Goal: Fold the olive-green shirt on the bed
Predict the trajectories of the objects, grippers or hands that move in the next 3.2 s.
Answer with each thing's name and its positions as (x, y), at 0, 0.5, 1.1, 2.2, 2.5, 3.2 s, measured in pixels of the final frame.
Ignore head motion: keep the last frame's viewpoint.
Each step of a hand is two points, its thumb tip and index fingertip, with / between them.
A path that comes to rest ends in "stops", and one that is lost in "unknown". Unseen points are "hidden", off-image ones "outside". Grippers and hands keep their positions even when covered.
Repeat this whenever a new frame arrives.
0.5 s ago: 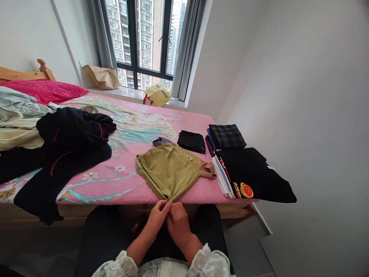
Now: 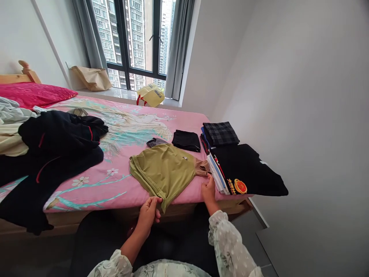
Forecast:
olive-green shirt with gray and tan sleeves: (164, 172) (164, 171) (164, 174) (154, 215) (160, 140) (157, 181)
left hand: (158, 198)/(160, 201) (156, 202)/(157, 198) (145, 209)/(143, 201) unknown
right hand: (204, 183)/(207, 173) (204, 176)/(206, 166) (207, 187)/(202, 181) (272, 142)/(259, 151) (223, 115)/(218, 116) (173, 221)/(166, 204)

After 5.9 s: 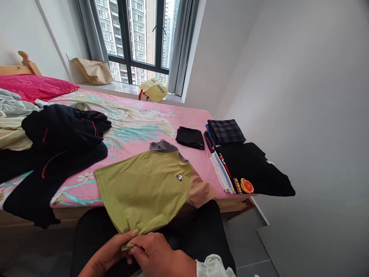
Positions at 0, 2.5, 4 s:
olive-green shirt with gray and tan sleeves: (149, 190) (159, 177) (158, 178)
left hand: (138, 229)/(139, 245) (145, 171)/(146, 169) (161, 175)/(160, 167)
right hand: (133, 253)/(127, 260) (193, 164)/(194, 168) (201, 178)/(201, 181)

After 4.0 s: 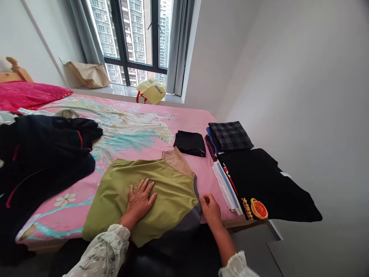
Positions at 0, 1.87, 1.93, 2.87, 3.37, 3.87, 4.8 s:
olive-green shirt with gray and tan sleeves: (151, 199) hidden hidden (156, 188) (157, 200) (154, 196) (151, 180)

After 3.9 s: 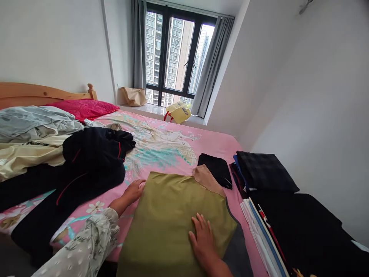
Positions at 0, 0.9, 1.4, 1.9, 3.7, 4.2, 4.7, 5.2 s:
olive-green shirt with gray and tan sleeves: (176, 223) (173, 202) (175, 204) (180, 204) (178, 218) (181, 216) (183, 218) (182, 221)
left hand: (145, 184)/(147, 182) (153, 172)/(152, 173) (152, 171)/(151, 171) (154, 168)/(151, 169) (198, 261)/(204, 249) (163, 233)/(163, 215) (150, 242)/(149, 225) (126, 262)/(120, 256)
right hand: (193, 231)/(193, 219) (192, 168)/(196, 172) (177, 187)/(177, 180) (206, 210)/(208, 198) (211, 222)/(214, 210) (190, 232)/(193, 215) (213, 243)/(216, 225) (249, 276)/(254, 274)

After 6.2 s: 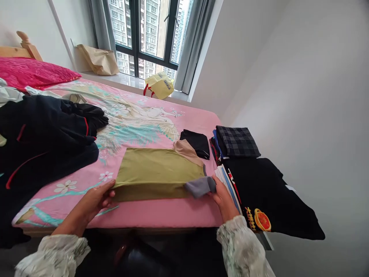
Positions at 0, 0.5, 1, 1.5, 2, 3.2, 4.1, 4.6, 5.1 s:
olive-green shirt with gray and tan sleeves: (161, 174) (159, 175) (160, 176) (159, 176) (158, 176) (162, 175) (156, 182) (156, 182) (156, 186)
left hand: (117, 181)/(115, 190) (116, 193)/(112, 195) (117, 190)/(116, 184) (124, 180)/(121, 181) (121, 176)/(120, 178) (121, 188)/(117, 191) (107, 195)/(104, 202) unknown
right hand: (212, 175)/(209, 178) (210, 189)/(212, 187) (207, 191)/(210, 188) (206, 190)/(209, 189) (206, 189)/(209, 189) (214, 184)/(211, 184) (214, 206)/(212, 198) (212, 203)/(211, 201) (214, 204)/(211, 197)

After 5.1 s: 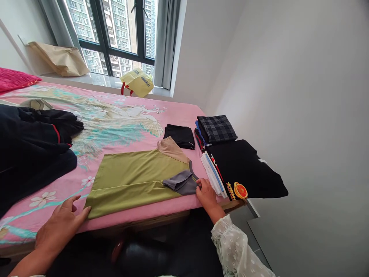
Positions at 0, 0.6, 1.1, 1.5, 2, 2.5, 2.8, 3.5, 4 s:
left hand: (88, 202)/(83, 198) (172, 205)/(182, 200) (169, 177)/(163, 166) (164, 171)/(165, 164) (170, 183)/(178, 181) (142, 183)/(143, 176) (95, 187)/(97, 182) unknown
right hand: (200, 188)/(197, 182) (190, 163)/(188, 161) (206, 193)/(202, 187) (199, 190)/(200, 192) (191, 181)/(186, 179) (181, 180)/(178, 174) (178, 182)/(174, 179) (174, 191)/(171, 183) (176, 186)/(171, 181)

